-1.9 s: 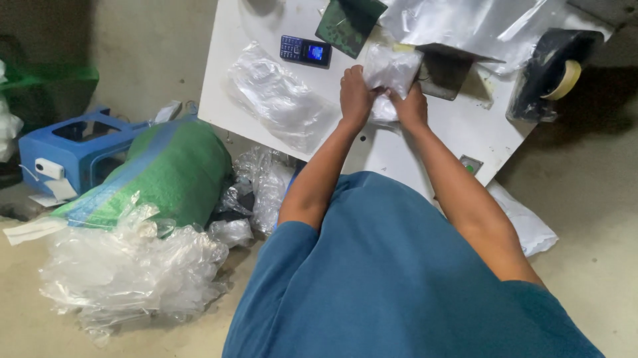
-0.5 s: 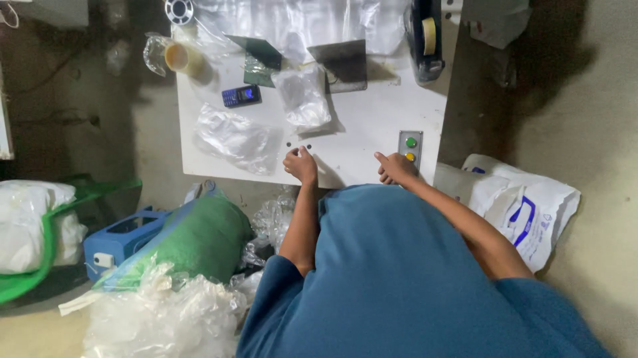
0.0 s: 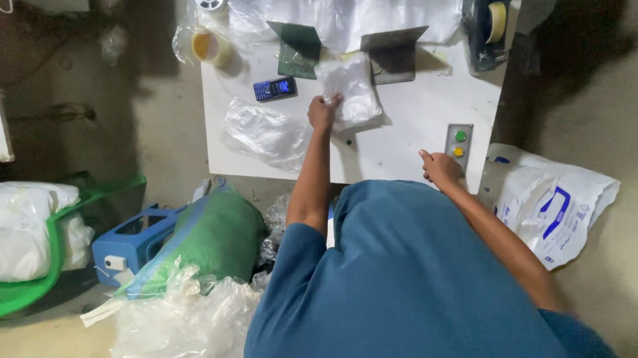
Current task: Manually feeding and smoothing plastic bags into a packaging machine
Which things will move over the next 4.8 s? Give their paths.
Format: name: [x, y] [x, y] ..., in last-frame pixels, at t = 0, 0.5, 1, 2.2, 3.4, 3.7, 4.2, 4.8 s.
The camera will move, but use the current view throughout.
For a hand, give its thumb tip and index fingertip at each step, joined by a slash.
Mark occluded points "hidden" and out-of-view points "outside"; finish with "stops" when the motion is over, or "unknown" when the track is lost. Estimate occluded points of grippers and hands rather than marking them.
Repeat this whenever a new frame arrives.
wrapped packet of plastic bags: [348, 89] [335, 80] [329, 88] stops
stack of translucent plastic bags: [404, 16] [404, 16] [404, 16] [503, 55] [453, 115] [420, 144] [433, 112] [426, 105]
stack of translucent plastic bags: [279, 14] [279, 14] [279, 14] [393, 111] [386, 98] stops
left hand: [343, 95]/[329, 99] [322, 72]/[307, 74] [226, 15]/[252, 38] [386, 99]/[380, 93] [446, 147]/[408, 142] [424, 143]/[420, 140] [347, 154]/[344, 161] [303, 136]/[298, 138]
right hand: [419, 150]/[422, 170] [416, 152]/[420, 170] [441, 59]/[451, 55] [517, 65]/[543, 25] [456, 137]/[450, 137] [443, 153]/[435, 121] [423, 128]/[433, 110] [415, 123]/[432, 108]

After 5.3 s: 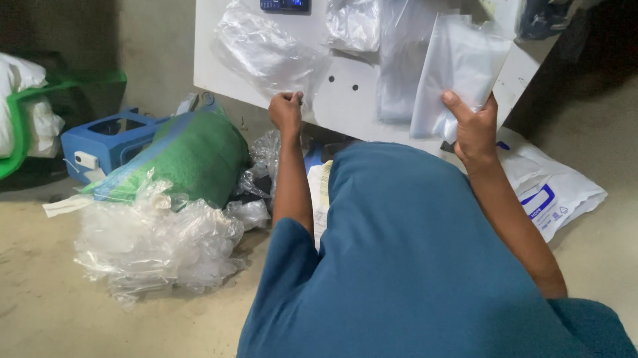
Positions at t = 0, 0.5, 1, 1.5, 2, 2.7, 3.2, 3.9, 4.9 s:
stack of translucent plastic bags: [461, 78] [403, 98] [450, 72] [422, 105] [428, 122] [360, 5] stops
stack of translucent plastic bags: [404, 62] [404, 62] [404, 62] [404, 62] [404, 62] [459, 145] [426, 110] [466, 75] [399, 108]
clear plastic wrapper bag: [279, 62] [322, 83] [398, 91] [406, 87] [417, 120] hidden hidden hidden hidden
left hand: [301, 93]/[299, 99] [366, 88]/[361, 91] [393, 66]/[391, 80] [421, 91]/[417, 90] [450, 77]/[440, 76] [430, 140]/[414, 149] [405, 99]/[382, 78] [391, 116]/[396, 108] [388, 120]/[394, 91]
right hand: [439, 91]/[461, 78] [398, 112]/[410, 98] [440, 80]/[460, 68] [425, 102]/[422, 85] [431, 117]/[434, 100] [464, 137]/[450, 132] [441, 107]/[449, 103] [461, 88]/[484, 77] [408, 103]/[430, 112]

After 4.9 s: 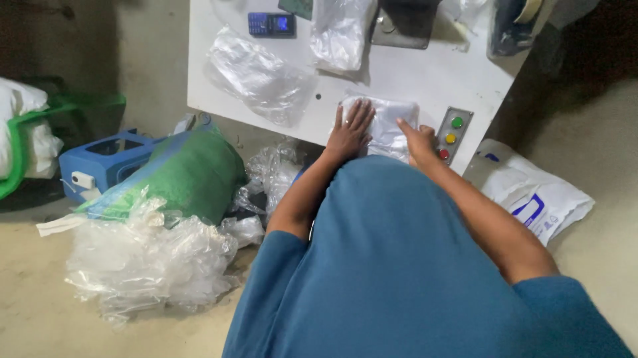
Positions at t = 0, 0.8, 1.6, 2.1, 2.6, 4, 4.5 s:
stack of translucent plastic bags: [381, 126] [418, 116] [415, 122] [378, 135] [417, 129] [394, 122] [391, 119]
clear plastic wrapper bag: hidden [266, 81] [270, 78] [327, 112] [384, 122] [388, 122] [394, 114]
left hand: [372, 138]/[375, 110] [304, 95]/[291, 95] [299, 100]/[294, 102] [360, 102]/[357, 102] [410, 105]/[407, 107] [395, 131]/[392, 112] [391, 112]/[392, 110]
right hand: [389, 121]/[411, 129] [430, 113]/[439, 107] [418, 118]/[427, 116] [391, 137]/[395, 125] [443, 143]/[441, 146] [400, 120]/[406, 106] [389, 130]/[403, 104]

